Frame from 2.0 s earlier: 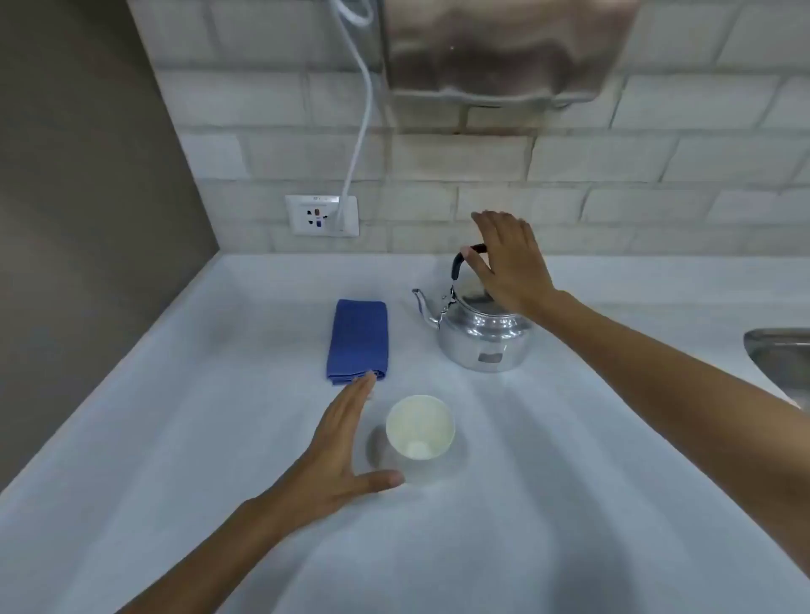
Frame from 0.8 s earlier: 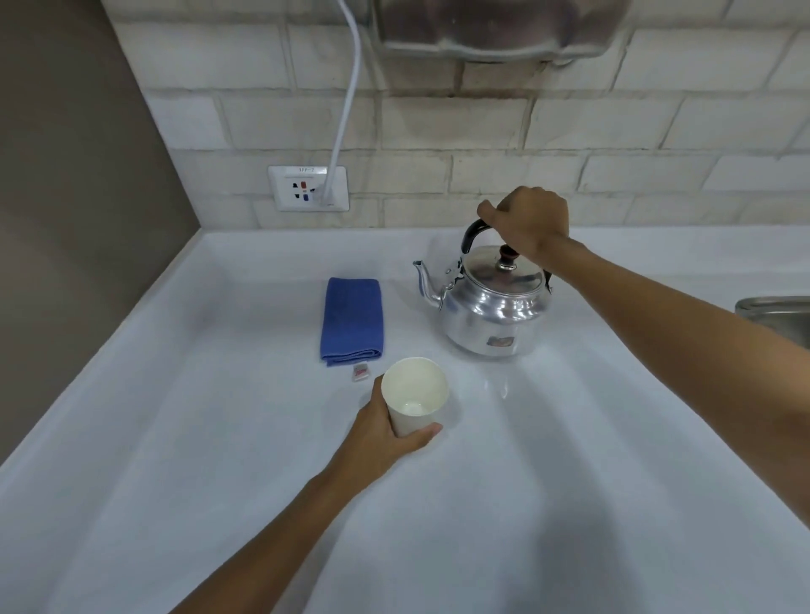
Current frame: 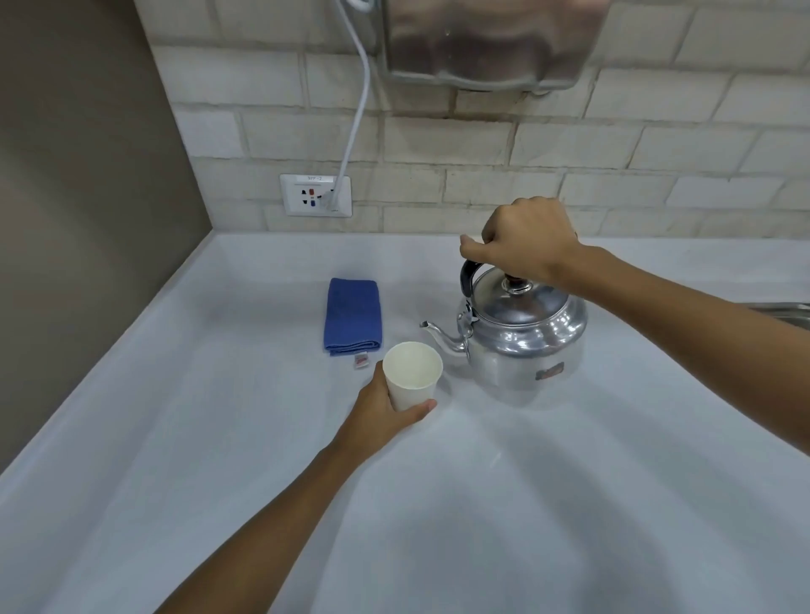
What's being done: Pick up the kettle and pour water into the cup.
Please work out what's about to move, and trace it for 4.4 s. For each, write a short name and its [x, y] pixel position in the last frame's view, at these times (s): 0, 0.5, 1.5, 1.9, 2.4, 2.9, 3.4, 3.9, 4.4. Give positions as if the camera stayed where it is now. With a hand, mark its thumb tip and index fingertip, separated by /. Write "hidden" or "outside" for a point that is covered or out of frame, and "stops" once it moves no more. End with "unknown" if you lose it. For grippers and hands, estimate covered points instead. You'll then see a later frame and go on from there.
silver kettle with black handle: [521, 339] [521, 333] [530, 322] [529, 321] [532, 322] [534, 322] [540, 322] stops
right hand: [466, 237]/[514, 249] [443, 244]/[497, 246] [442, 237]/[497, 237] [439, 239]/[495, 238] [441, 239]/[497, 240] stops

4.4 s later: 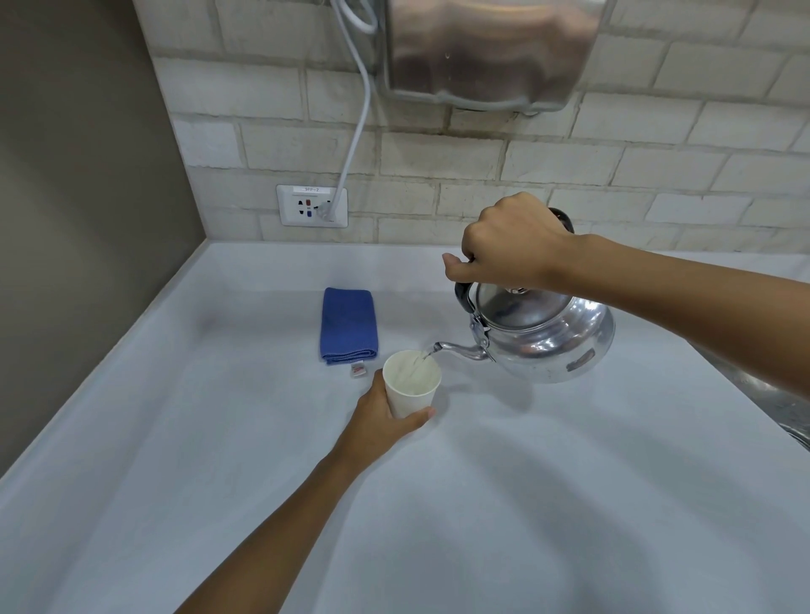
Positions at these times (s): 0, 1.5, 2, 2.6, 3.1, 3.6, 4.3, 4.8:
silver kettle with black handle: [543, 330] [547, 329] [551, 328] [549, 328] [540, 335] [533, 350] [465, 307] [462, 312]
right hand: [445, 250]/[503, 249] [446, 250]/[504, 249] [448, 250]/[504, 248] [444, 249]/[500, 246] [443, 254]/[498, 253] [487, 246]/[532, 266] [454, 221]/[477, 239] [451, 225]/[474, 247]

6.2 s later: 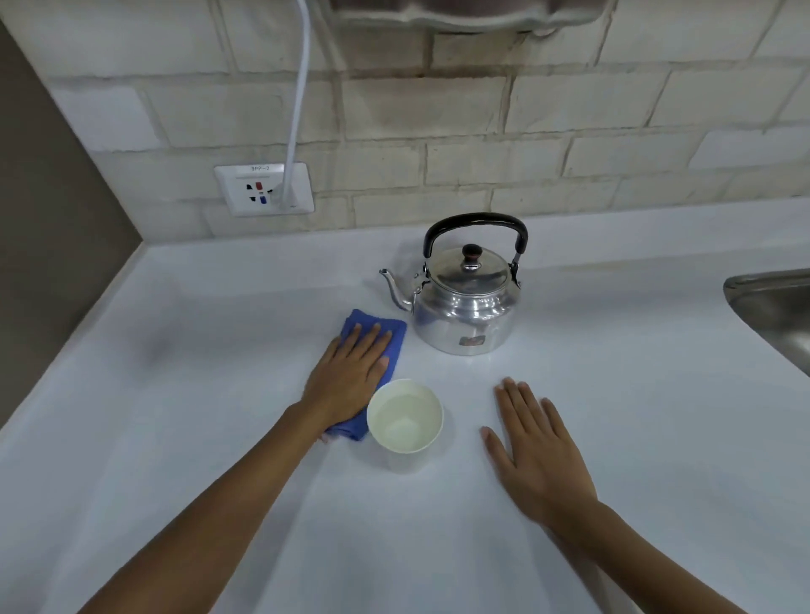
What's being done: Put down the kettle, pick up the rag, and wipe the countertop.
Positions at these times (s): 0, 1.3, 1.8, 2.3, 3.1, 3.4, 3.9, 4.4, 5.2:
folded blue rag: [364, 372] [319, 607] outside outside outside [533, 596] [539, 477] [475, 429] [529, 572]
left hand: [379, 358]/[380, 323] [355, 570]/[349, 500] [441, 582]/[403, 519] [405, 572]/[355, 522] [303, 486]/[273, 450] [302, 488]/[274, 452] [306, 484]/[274, 451] [316, 493]/[279, 449] [309, 485]/[275, 448]
right hand: [488, 428]/[507, 380] [489, 429]/[504, 384] [489, 430]/[504, 386] [489, 431]/[505, 386] [404, 585]/[428, 502] [496, 558]/[487, 505] [499, 456]/[490, 408] [434, 425]/[414, 385] [497, 545]/[474, 486]

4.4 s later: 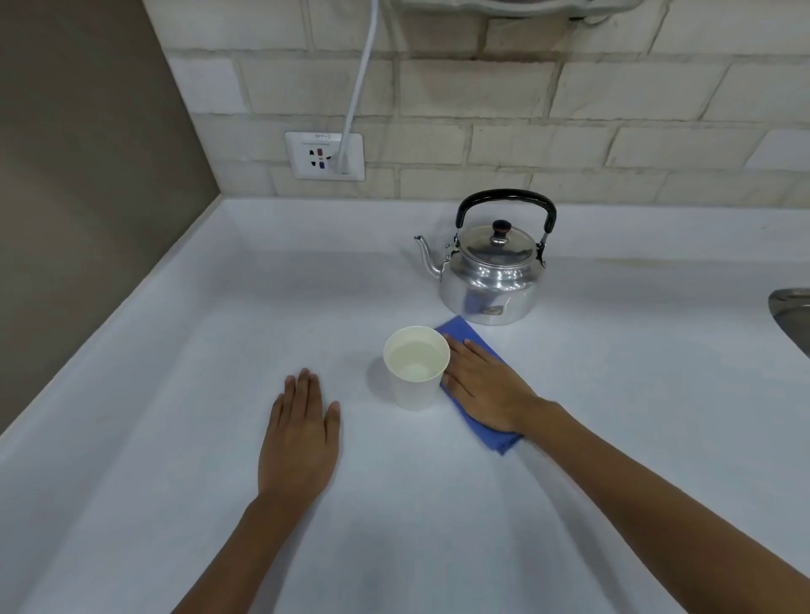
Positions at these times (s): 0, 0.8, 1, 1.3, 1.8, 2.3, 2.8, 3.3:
folded blue rag: [480, 382] [505, 501] [543, 448] [483, 507] [490, 507] [344, 505] [327, 464] [339, 339]
left hand: [334, 407]/[309, 373] [330, 405]/[306, 372] [330, 405]/[306, 372] [328, 405]/[306, 372] [531, 472]/[499, 414] [372, 479]/[366, 450] [354, 448]/[354, 401] [363, 327]/[366, 297]
right hand: [443, 375]/[431, 339] [481, 475]/[470, 428] [513, 418]/[519, 374] [439, 476]/[448, 422] [512, 380]/[517, 349] stops

